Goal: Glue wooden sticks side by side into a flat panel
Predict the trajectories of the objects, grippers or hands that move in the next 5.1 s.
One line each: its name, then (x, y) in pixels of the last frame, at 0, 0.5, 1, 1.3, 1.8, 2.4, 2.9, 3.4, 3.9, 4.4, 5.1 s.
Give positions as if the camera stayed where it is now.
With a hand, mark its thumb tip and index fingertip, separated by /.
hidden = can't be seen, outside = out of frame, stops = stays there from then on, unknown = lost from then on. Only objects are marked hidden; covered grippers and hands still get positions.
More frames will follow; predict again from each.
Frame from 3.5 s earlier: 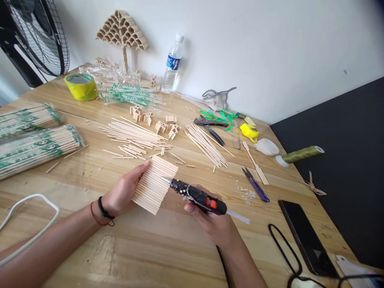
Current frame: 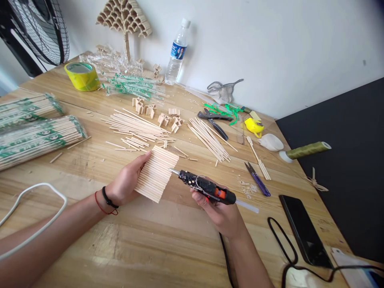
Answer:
flat panel of wooden sticks: (157, 174) (156, 173) (158, 176) (160, 178) (163, 180) (164, 183) (165, 184) (164, 183) (164, 183) (164, 179) (159, 171)
black hot glue gun: (207, 187) (211, 187) (206, 187) (205, 187) (202, 187) (200, 189) (198, 190) (198, 188) (199, 188) (202, 185) (198, 176)
left hand: (151, 152)/(165, 154) (150, 153)/(162, 152) (157, 152)/(167, 159) (163, 156)/(174, 165) (168, 190)/(181, 177) (170, 191)/(184, 182) (170, 191)/(184, 184) (169, 190)/(183, 181) (169, 190)/(184, 181) (166, 186)/(177, 176) (161, 176)/(169, 164)
right hand: (192, 190)/(195, 199) (196, 191)/(200, 199) (190, 190)/(194, 199) (188, 189)/(192, 197) (186, 189)/(193, 200) (183, 191)/(186, 198) (182, 192)/(186, 198) (183, 190)/(186, 196) (184, 190)/(187, 196) (188, 187)/(192, 196) (190, 180)/(190, 190)

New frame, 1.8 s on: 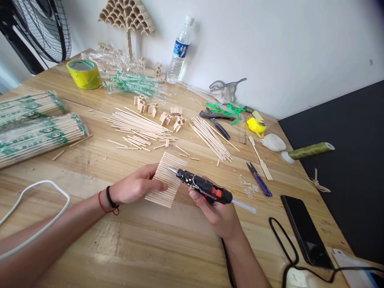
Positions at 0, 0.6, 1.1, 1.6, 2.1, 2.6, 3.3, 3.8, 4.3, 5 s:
flat panel of wooden sticks: (166, 179) (167, 181) (167, 183) (166, 182) (167, 181) (166, 178) (161, 170) (166, 172) (160, 170) (156, 170)
black hot glue gun: (204, 186) (202, 189) (200, 189) (201, 187) (201, 187) (204, 184) (201, 175) (204, 175) (200, 177) (191, 191)
left hand: (170, 188)/(183, 176) (172, 190)/(186, 181) (172, 190)/(186, 183) (171, 189)/(185, 180) (171, 189)/(186, 180) (168, 185)/(179, 175) (163, 175)/(172, 163) (169, 177)/(177, 163) (165, 166)/(171, 157) (158, 154)/(163, 159)
right hand: (188, 188)/(195, 199) (185, 190)/(188, 197) (184, 191)/(188, 197) (186, 189)/(188, 195) (186, 189)/(189, 195) (190, 186)/(194, 195) (192, 179)/(192, 189) (192, 178)/(188, 182) (190, 180)/(189, 184) (180, 192)/(187, 198)

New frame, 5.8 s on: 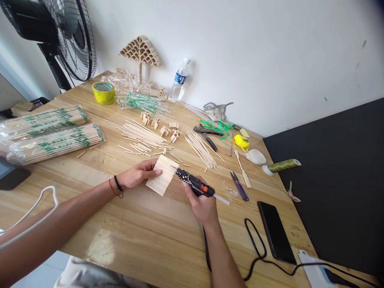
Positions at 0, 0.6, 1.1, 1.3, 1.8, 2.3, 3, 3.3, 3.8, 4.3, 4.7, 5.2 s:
flat panel of wooden sticks: (162, 175) (163, 175) (160, 165) (160, 165) (164, 165) (163, 165) (159, 161) (159, 163) (157, 158) stops
black hot glue gun: (195, 183) (197, 182) (184, 186) (186, 187) (193, 181) (193, 182) (192, 183) (192, 182) (192, 182) stops
left hand: (164, 172)/(171, 169) (164, 173)/(172, 169) (161, 162)/(168, 158) (161, 162)/(168, 158) (162, 168)/(170, 158) (160, 173)/(170, 159) (161, 175)/(171, 161) (160, 175)/(169, 154) (159, 170)/(166, 151) (158, 166)/(165, 152) stops
right hand: (183, 183)/(187, 188) (187, 182)/(189, 187) (177, 189)/(180, 192) (178, 189)/(180, 192) (183, 181)/(186, 187) (183, 181)/(186, 188) (181, 183)/(183, 189) (181, 182)/(183, 187) (182, 182)/(182, 187) (182, 183)/(181, 188) (179, 184)/(180, 188) (178, 186)/(179, 190)

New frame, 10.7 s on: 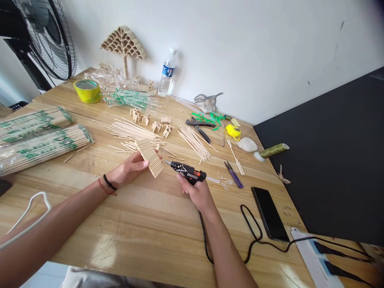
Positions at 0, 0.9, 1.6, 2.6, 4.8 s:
flat panel of wooden sticks: (150, 158) (158, 164) (159, 165) (160, 167) (160, 168)
black hot glue gun: (188, 172) (191, 182) (193, 182) (194, 182) (197, 180)
left hand: (151, 162)/(158, 153) (157, 179)/(163, 161) (157, 181)/(164, 161) stops
right hand: (177, 175)/(179, 182) (181, 188)/(180, 193) (179, 186)/(180, 191) (179, 186)/(183, 192) (182, 182)/(187, 190)

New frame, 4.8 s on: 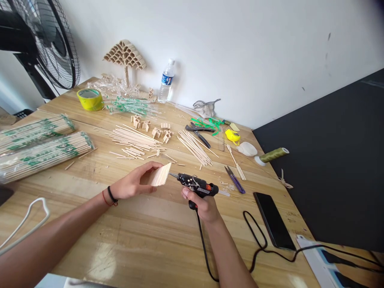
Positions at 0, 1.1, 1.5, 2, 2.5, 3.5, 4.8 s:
flat panel of wooden sticks: (161, 174) (162, 176) (162, 176) (162, 177) (162, 177) (161, 187) (147, 165)
black hot glue gun: (197, 186) (199, 184) (200, 183) (200, 182) (202, 176) (171, 144) (184, 142)
left hand: (158, 189)/(165, 169) (156, 190)/(166, 169) (156, 191)/(165, 170) (156, 191)/(166, 169) (156, 192)/(166, 170) (157, 207)/(169, 180) (158, 174)/(152, 153)
right hand: (182, 188)/(188, 196) (184, 186)/(190, 195) (185, 185)/(192, 194) (185, 184)/(193, 194) (189, 175)/(190, 184) (162, 146)/(165, 140) (172, 148)/(174, 152)

